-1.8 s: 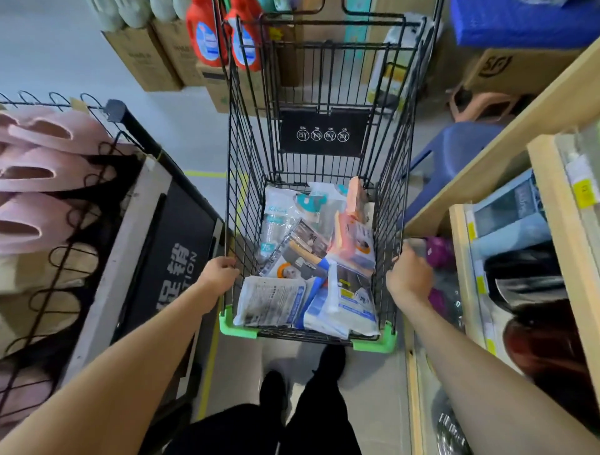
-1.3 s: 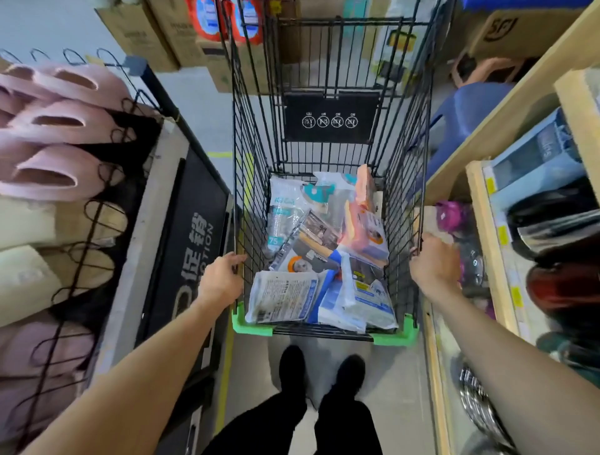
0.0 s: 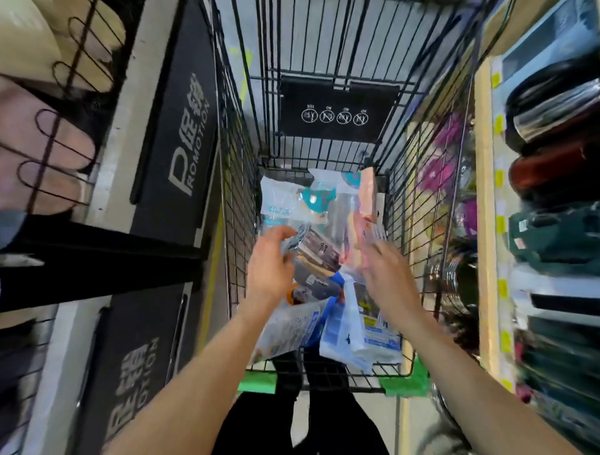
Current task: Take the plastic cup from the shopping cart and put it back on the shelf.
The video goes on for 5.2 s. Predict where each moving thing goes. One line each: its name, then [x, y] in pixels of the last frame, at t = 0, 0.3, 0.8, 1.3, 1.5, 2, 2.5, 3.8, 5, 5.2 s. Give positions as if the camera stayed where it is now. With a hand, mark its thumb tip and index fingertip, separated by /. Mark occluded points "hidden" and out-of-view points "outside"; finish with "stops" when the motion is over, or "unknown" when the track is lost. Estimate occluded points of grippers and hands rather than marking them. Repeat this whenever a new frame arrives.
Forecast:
white and teal pack of plastic cups: [292, 214] [293, 231] [299, 231] [312, 181] [367, 146] outside outside outside outside outside
white and teal pack of plastic cups: [337, 195] [338, 205] [343, 212] [386, 136] [520, 142] outside outside outside outside outside
left hand: [290, 253]/[294, 235] [279, 252]/[263, 241] [296, 250]/[281, 241] [308, 199]/[286, 179] [355, 169]/[327, 136] outside outside outside outside outside
right hand: [360, 271]/[357, 243] [338, 223]/[337, 217] [340, 236]/[359, 229] [366, 179]/[397, 166] [448, 194]/[502, 182] outside outside outside outside outside

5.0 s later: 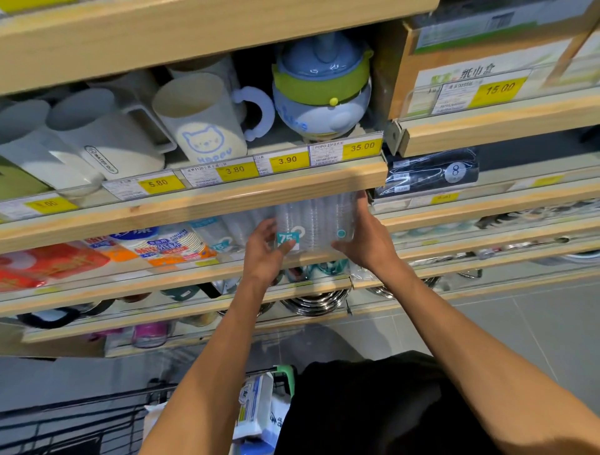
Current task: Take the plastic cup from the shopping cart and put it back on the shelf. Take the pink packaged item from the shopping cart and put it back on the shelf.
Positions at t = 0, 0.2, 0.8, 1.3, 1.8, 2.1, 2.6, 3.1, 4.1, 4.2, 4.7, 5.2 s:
black wire shopping cart with green corners: [122, 427] [122, 427] [122, 427] [122, 427] outside outside outside outside [455, 433] stops
white and teal pack of plastic cups: [316, 223] [317, 221] [324, 208] stops
peach-pink and purple package: [167, 438] [167, 438] [167, 438] [167, 438] [170, 447] [200, 452] [319, 443] [471, 441] [470, 424] stops
peach-pink and purple package: [203, 454] [203, 454] [203, 454] [203, 454] [208, 444] [233, 447] [325, 431] [429, 422] [401, 397] [393, 396] [409, 394] [377, 383]
pink and white package with orange circle: hidden hidden hidden hidden [211, 432] [241, 439] [355, 422] [477, 414] [449, 381] [445, 379] [449, 376] [442, 384]
flat white package with black characters: [275, 420] [275, 420] [275, 420] [278, 422] [282, 424] [308, 437] [415, 431] [547, 430] [584, 414] stops
white packet with blue header: [253, 403] [253, 403] [253, 403] [253, 403] [252, 408] [279, 416] [391, 408] [525, 406] [542, 402] stops
left hand: [292, 241]/[275, 221] [296, 233]/[275, 216] [284, 263]/[283, 255] [291, 403]/[286, 406] outside outside outside outside [469, 426]/[460, 441] [462, 422]/[452, 437] [464, 433]/[460, 436] [485, 440]/[473, 444]
right hand: [333, 242]/[357, 187] [338, 233]/[351, 190] [346, 250]/[349, 221] [287, 366]/[279, 362] [319, 443]/[314, 444] [347, 439]/[343, 449] [471, 431]/[463, 436] outside [467, 384]/[471, 373] [461, 381]/[460, 371] [469, 373]/[457, 363] [491, 397]/[474, 376]

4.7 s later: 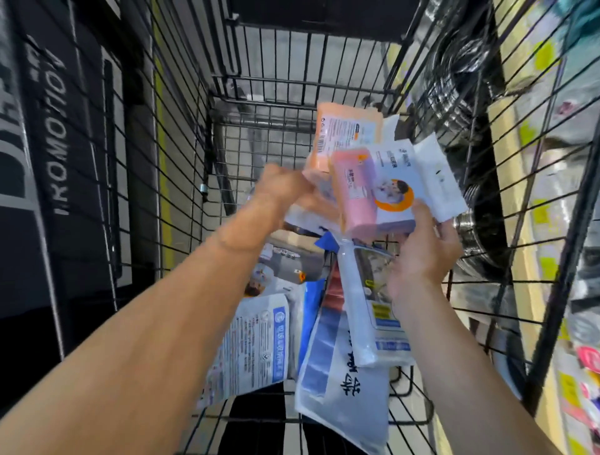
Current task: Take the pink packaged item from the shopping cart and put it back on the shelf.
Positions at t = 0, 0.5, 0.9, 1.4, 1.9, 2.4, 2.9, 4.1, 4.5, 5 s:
peach-pink and purple package: [349, 131] [349, 131] [349, 131] [355, 133] [347, 72] hidden hidden hidden hidden hidden
peach-pink and purple package: [317, 202] [351, 125] [380, 203] [382, 214] [415, 200] hidden hidden hidden hidden hidden
pink and white package with orange circle: [389, 188] [370, 182] stops
left hand: [312, 188]/[306, 186] [339, 149]/[341, 111] [344, 168]/[343, 163] [346, 162]/[327, 163] [284, 98]/[287, 70] unknown
right hand: [412, 202]/[421, 192] [401, 194]/[418, 195] [375, 219]/[389, 202] [368, 230]/[400, 234] [404, 240]/[446, 243] unknown

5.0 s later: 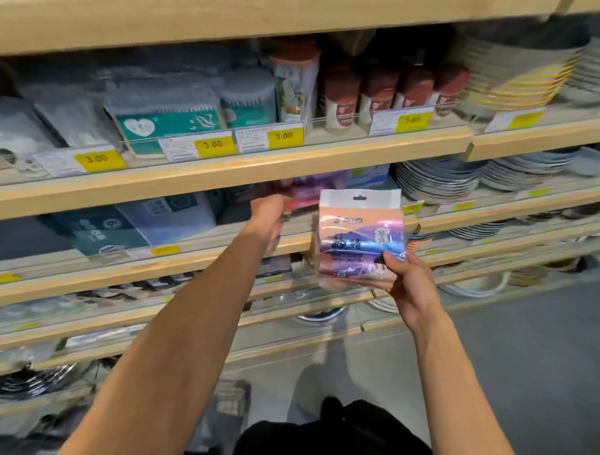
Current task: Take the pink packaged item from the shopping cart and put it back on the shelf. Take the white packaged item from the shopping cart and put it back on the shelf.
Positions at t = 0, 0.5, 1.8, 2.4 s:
peach-pink and purple package: [361, 239] [311, 201] hidden hidden
left hand: [292, 205]/[294, 205] [266, 202]/[270, 215] outside outside
right hand: [377, 254]/[386, 247] [329, 194]/[339, 187] outside outside

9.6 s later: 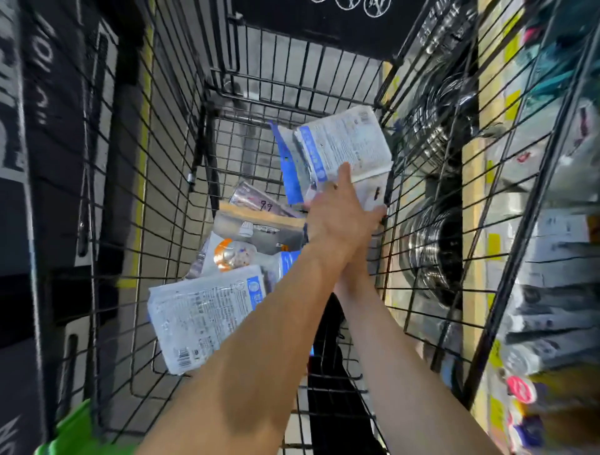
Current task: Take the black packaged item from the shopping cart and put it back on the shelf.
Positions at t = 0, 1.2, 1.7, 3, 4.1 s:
white packet with blue header: [336, 150] [292, 126] [331, 151] [368, 181] [368, 181]
black shiny multi-roll package: [253, 202] [253, 202] [253, 202] [252, 164] hidden
left hand: [383, 206]/[347, 164] [318, 89]/[314, 82] [319, 109]/[334, 129] [255, 137]/[207, 32] unknown
right hand: [348, 214]/[333, 216] [318, 145]/[338, 125] [322, 180]/[342, 175] [328, 257]/[339, 258] unknown

